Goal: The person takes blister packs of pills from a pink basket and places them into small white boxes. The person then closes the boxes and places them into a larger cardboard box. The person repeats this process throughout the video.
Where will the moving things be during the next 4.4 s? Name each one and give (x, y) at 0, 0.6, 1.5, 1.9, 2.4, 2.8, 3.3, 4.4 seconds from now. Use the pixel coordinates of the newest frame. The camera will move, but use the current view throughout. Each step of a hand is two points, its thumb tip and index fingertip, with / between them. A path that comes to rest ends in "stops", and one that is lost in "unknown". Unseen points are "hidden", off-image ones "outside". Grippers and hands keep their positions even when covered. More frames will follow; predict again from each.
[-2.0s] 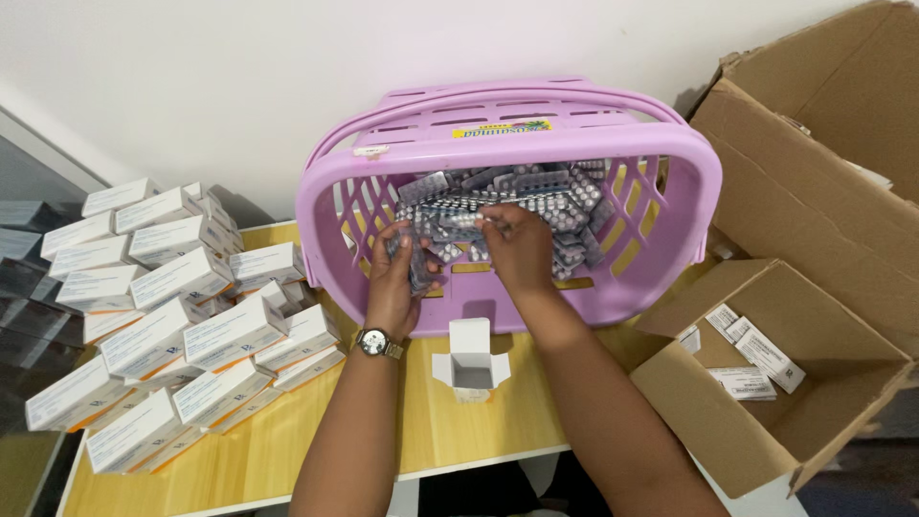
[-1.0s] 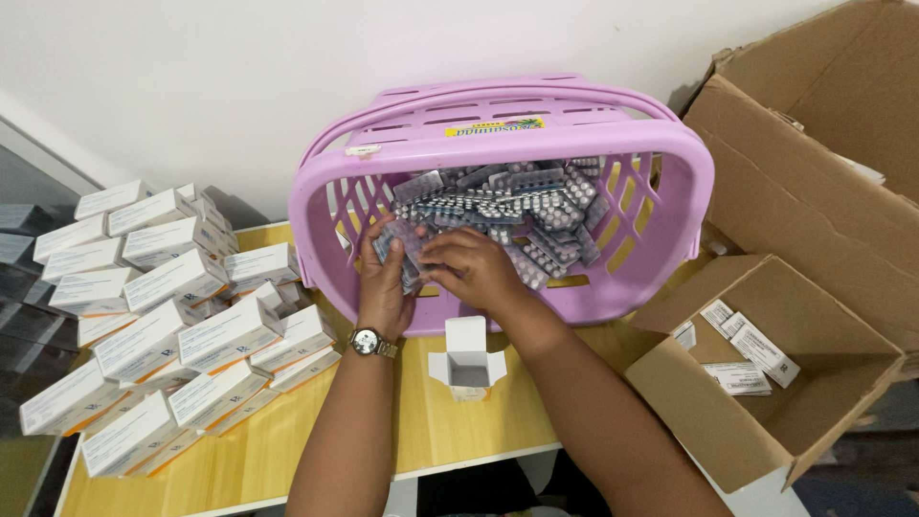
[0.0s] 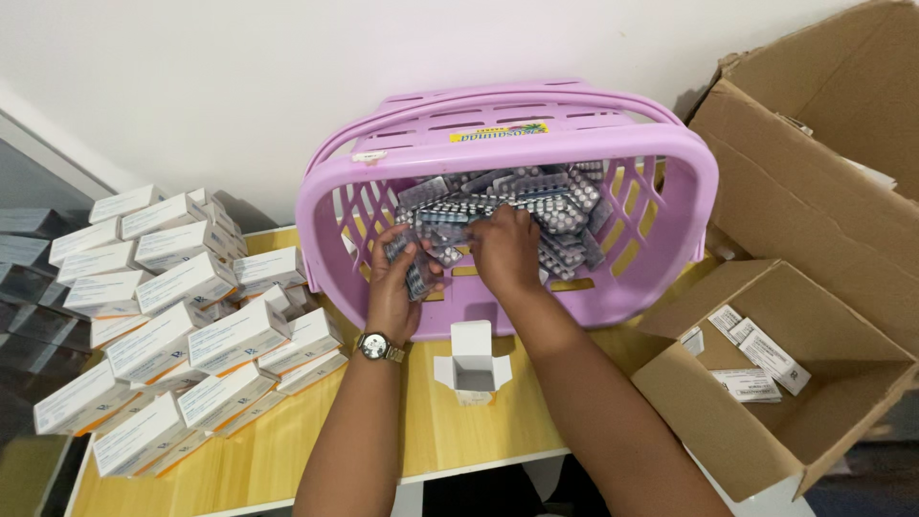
stack of blister packs: (412, 264) (413, 269) (401, 261) (406, 263) (407, 267) (416, 263) (417, 259) (429, 273)
silver blister pack: hidden hidden (444, 238) (443, 220) (425, 245) (435, 246) (441, 248) hidden
left hand: (412, 244)/(405, 228) (403, 245)/(411, 225) (388, 241)/(394, 221) (395, 242)/(398, 223) (410, 254)/(397, 230) (419, 251)/(400, 231) (415, 251)/(389, 230) (421, 260)/(434, 246)
right hand: (475, 246)/(469, 233) (441, 259)/(424, 258) (467, 228)/(467, 228) (472, 222)/(470, 221) (451, 258)/(444, 241) (442, 251)/(443, 258) (448, 254)/(448, 255) (461, 250)/(452, 244)

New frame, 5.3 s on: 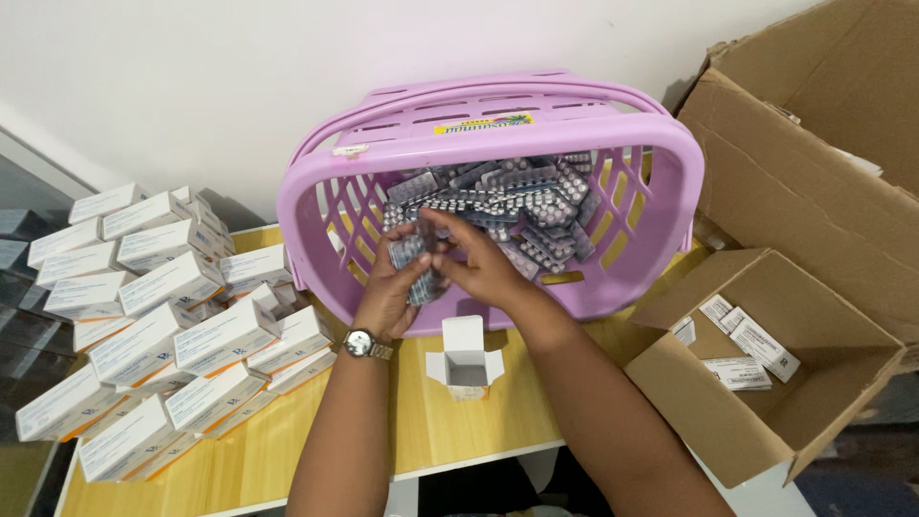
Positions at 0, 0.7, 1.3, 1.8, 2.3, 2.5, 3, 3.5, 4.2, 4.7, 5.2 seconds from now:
stack of blister packs: (415, 264) (426, 261) (423, 259) (436, 260) (465, 239) (478, 278) (468, 346) (457, 363) (558, 351) (557, 341) (532, 346)
small white medicine box: (465, 371) (465, 371) (465, 371) (465, 371) (465, 371) (465, 371) (471, 376) (462, 373) (569, 351) (565, 342) (532, 352)
folded paper leaflet: (764, 349) (764, 349) (764, 349) (764, 349) (764, 349) (764, 349) (764, 349) (764, 349) (752, 337) (723, 311) (543, 326)
left hand: (428, 254)/(414, 228) (439, 264)/(424, 228) (450, 273)/(395, 207) (454, 278)/(395, 208) (461, 281)/(389, 205) (450, 314)/(457, 255) (454, 323)/(450, 306) (452, 312)/(451, 302) (529, 312)/(525, 297) (533, 301)/(520, 289) (512, 293)/(502, 276)
right hand: (433, 263)/(423, 211) (432, 306)/(422, 227) (439, 300)/(426, 203) (417, 289)/(410, 230) (457, 219)/(451, 207) (483, 256)/(479, 235) (448, 350)/(439, 332) (449, 410)/(430, 343) (788, 355)/(786, 342) (755, 318)/(746, 310) (549, 337)/(545, 322)

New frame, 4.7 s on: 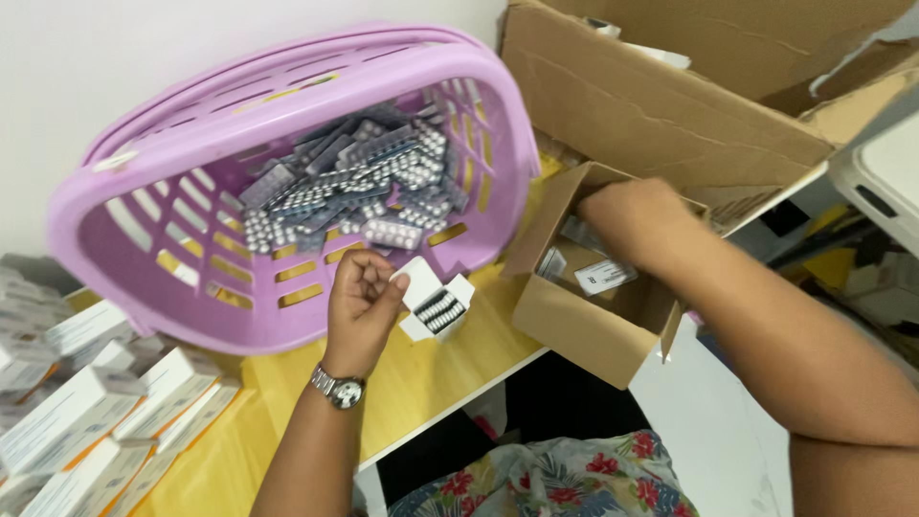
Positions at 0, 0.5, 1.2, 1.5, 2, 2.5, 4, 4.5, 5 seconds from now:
stack of blister packs: (438, 310) (416, 322) (403, 320) (399, 320) (390, 323) (402, 307) hidden hidden hidden
small white medicine box: (437, 310) (408, 330) (398, 336) (391, 332) (389, 341) (400, 321) (376, 338) (382, 334) (372, 361)
folded paper leaflet: (582, 233) (405, 303) (393, 312) (389, 306) hidden hidden hidden hidden hidden
left hand: (404, 278)/(387, 270) (379, 277)/(365, 263) (372, 276)/(359, 262) (365, 276)/(352, 265) (365, 273)/(349, 261) (377, 355)/(341, 333) (379, 348)/(357, 328) (389, 345)/(382, 334) (383, 384)/(373, 351)
right hand: (605, 231)/(598, 226) (406, 313)/(399, 299) (402, 310)/(396, 310) (394, 304)/(389, 304) (402, 320)/(389, 314) (438, 353)/(447, 302) (385, 331)/(387, 325) (387, 344)/(388, 336) (388, 357)/(381, 345)

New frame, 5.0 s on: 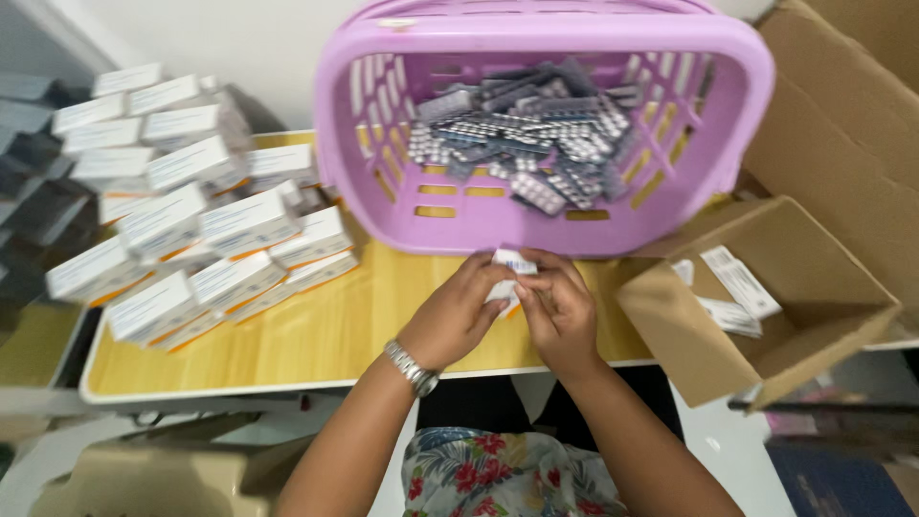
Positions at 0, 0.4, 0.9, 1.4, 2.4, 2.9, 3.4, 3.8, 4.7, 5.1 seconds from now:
small white medicine box: (508, 281) (148, 348) (121, 291) (448, 182) stops
small brown cardboard box: (754, 302) (754, 302) (754, 302) (754, 302) (796, 299) (780, 290) (776, 294) (786, 298) (762, 304) (762, 304)
folded paper leaflet: hidden hidden hidden (745, 279) (745, 279) (720, 272) (722, 284) (759, 247) (742, 242) (732, 251)
left hand: (500, 308)/(505, 276) (161, 360)/(140, 355) (160, 307)/(150, 276) (389, 327)/(392, 307) (727, 392)/(712, 314) (720, 379)/(705, 297) (725, 374)/(716, 280) (750, 342)/(755, 248) (759, 254)/(768, 243) (769, 263)/(759, 252)
right hand: (518, 286)/(519, 273) (475, 319)/(469, 301) (468, 324)/(467, 308) (489, 356)/(500, 357) (694, 326)/(690, 278) (768, 328)/(756, 309) (730, 319)/(739, 320) (819, 237)/(804, 174) (822, 221)/(809, 189) (818, 230)/(814, 207)

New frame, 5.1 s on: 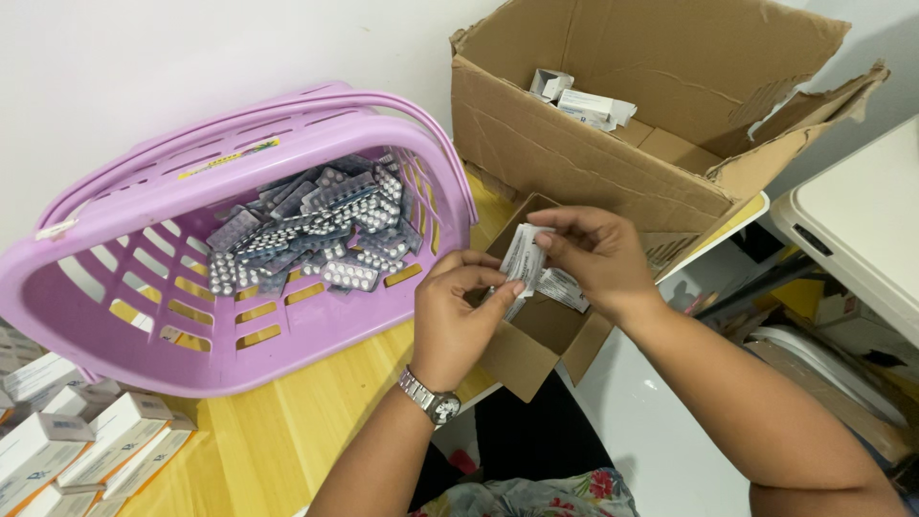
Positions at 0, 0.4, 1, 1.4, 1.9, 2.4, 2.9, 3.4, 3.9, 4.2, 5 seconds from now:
small brown cardboard box: (550, 304) (550, 304) (550, 304) (550, 304) (550, 304) (550, 304) (550, 304) (550, 302) (544, 263) (543, 296) (543, 296)
folded paper leaflet: (521, 263) (500, 249) hidden hidden hidden (611, 195) (499, 242) (518, 247) (435, 306) (337, 380) (203, 505)
large torn cardboard box: (639, 122) (639, 122) (631, 134) (618, 156) (631, 164) (640, 139) (633, 123) stops
small white medicine box: hidden hidden hidden (642, 218) (637, 239) outside (662, 179) (601, 296) (621, 233) (562, 326) (338, 428)
left hand: (514, 288)/(506, 281) (485, 260)/(475, 253) (638, 226)/(631, 223) (594, 272)/(582, 262) (585, 291)/(570, 282) (583, 203)/(599, 188) (491, 273)/(475, 231) (515, 274)/(489, 249) (438, 318)/(424, 298) (357, 386)/(353, 359) (289, 467)/(267, 421)
right hand: (544, 239)/(536, 220) (594, 234)/(592, 194) (683, 101)/(645, 75) (662, 168)/(618, 129) (627, 206)/(603, 169) (722, 7)/outside (659, 218)/(670, 173) (590, 320)/(630, 281) (592, 255)/(652, 223) (520, 341)/(540, 301) (346, 419)/(327, 400)

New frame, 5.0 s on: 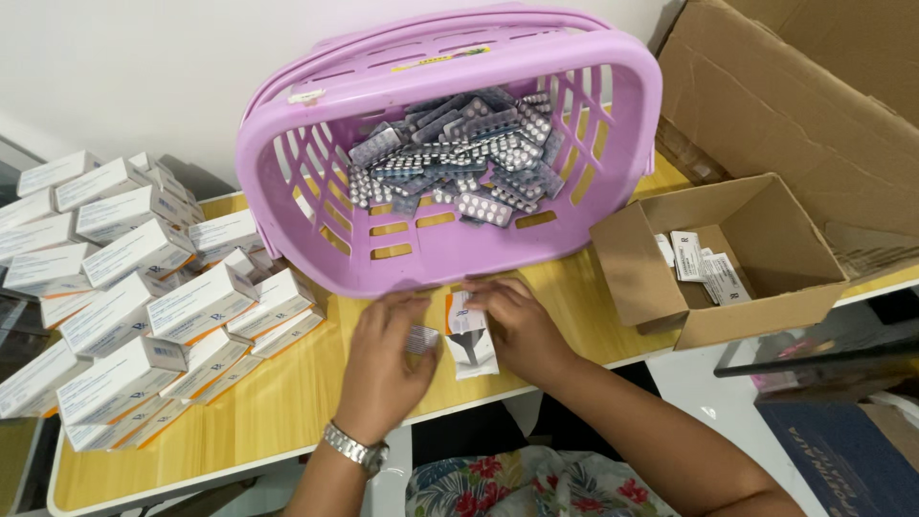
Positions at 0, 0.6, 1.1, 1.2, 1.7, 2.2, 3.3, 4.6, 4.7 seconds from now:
folded paper leaflet: (421, 339) (398, 334) stops
small white medicine box: (468, 333) (470, 335) (454, 321) stops
silver blister pack: (484, 210) (484, 210) (484, 210) (484, 210) (484, 210) (484, 210) (475, 199) (440, 198) (441, 196)
left hand: (430, 349)/(424, 304) (473, 360)/(448, 340) (475, 336)/(440, 318) (476, 340)/(443, 320) (482, 344)/(444, 295) (489, 348)/(426, 296) (414, 209)/(407, 197) (400, 193)/(408, 185) (399, 195)/(407, 189)
right hand: (478, 327)/(472, 304) (469, 358)/(462, 312) (459, 368)/(464, 306) (453, 356)/(469, 313) (481, 307)/(469, 297) (481, 321)/(472, 304) (479, 216)/(476, 181) (444, 187)/(445, 171) (441, 215)/(458, 184)

